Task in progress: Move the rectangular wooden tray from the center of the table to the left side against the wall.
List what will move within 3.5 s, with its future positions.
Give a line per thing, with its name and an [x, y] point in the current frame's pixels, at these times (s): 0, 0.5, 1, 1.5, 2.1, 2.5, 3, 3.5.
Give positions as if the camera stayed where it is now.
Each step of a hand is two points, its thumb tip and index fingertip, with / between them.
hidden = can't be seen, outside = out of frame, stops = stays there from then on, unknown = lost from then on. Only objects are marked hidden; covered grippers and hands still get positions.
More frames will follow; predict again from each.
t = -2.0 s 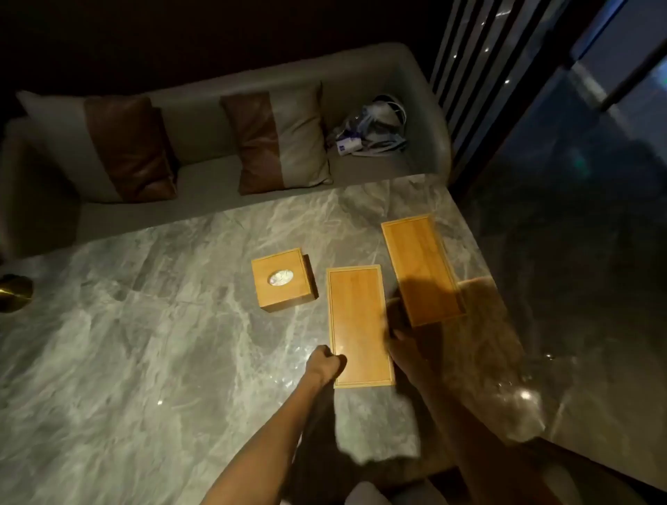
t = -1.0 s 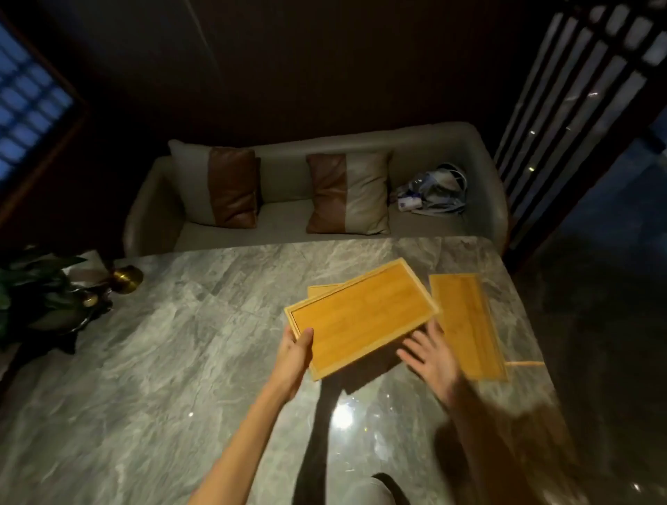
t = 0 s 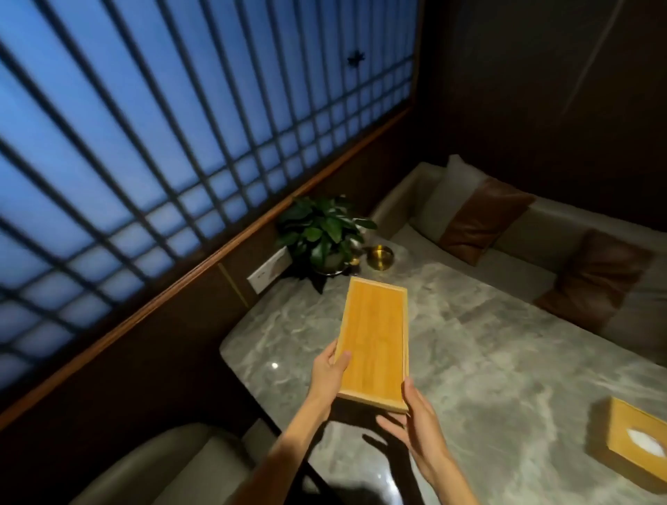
rectangular wooden tray: [374, 342] [312, 334] [295, 312] [293, 309] [283, 299] stops
left hand: [352, 354]/[352, 342] [275, 324]/[282, 322] [258, 319]/[255, 334] [252, 319]/[253, 329] [243, 319]/[248, 324] [243, 322]/[245, 310] [253, 330]/[251, 311] [271, 308]/[268, 307]
right hand: [402, 383]/[389, 381] [334, 318]/[338, 318] [313, 299]/[322, 302] [317, 300]/[322, 299] [301, 292]/[301, 285] [289, 303]/[306, 293] [286, 324]/[305, 298] [327, 301]/[329, 306]

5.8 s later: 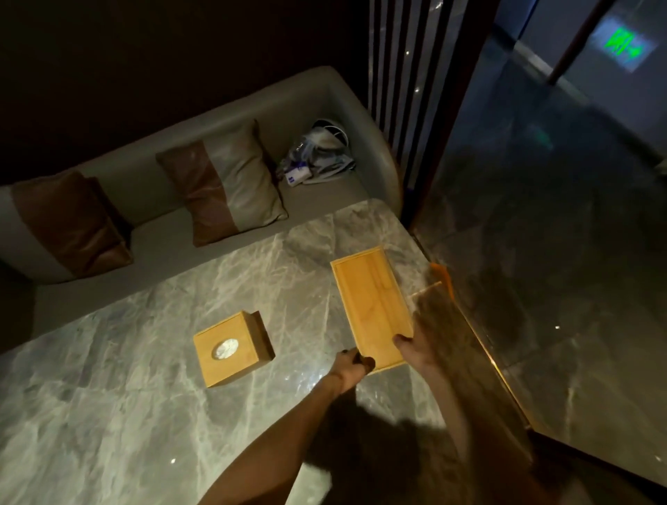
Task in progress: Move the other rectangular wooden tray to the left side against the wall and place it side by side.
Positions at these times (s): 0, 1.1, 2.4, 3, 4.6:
rectangular wooden tray: [374, 308] outside outside outside outside
left hand: [373, 366]/[369, 366] outside outside outside outside
right hand: [397, 335]/[419, 316] outside/[93, 450] outside outside outside

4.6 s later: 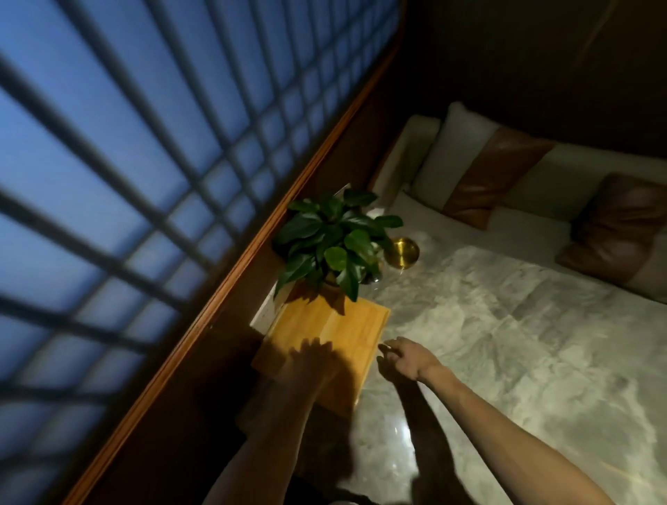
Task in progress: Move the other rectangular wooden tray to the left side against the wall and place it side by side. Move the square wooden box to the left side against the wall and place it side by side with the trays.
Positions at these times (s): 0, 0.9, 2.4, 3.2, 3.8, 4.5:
square wooden tissue box: outside outside [335, 385] [245, 421] [233, 403] [222, 409]
left hand: [338, 353]/[335, 341] outside/[649, 458] [322, 401]/[317, 393] [253, 440]/[247, 434] [243, 417]/[231, 418] [254, 437]/[228, 414]
right hand: [388, 354]/[385, 344] outside [351, 371]/[348, 354] [263, 402]/[277, 393] [261, 387]/[265, 406] [264, 431]/[253, 397]

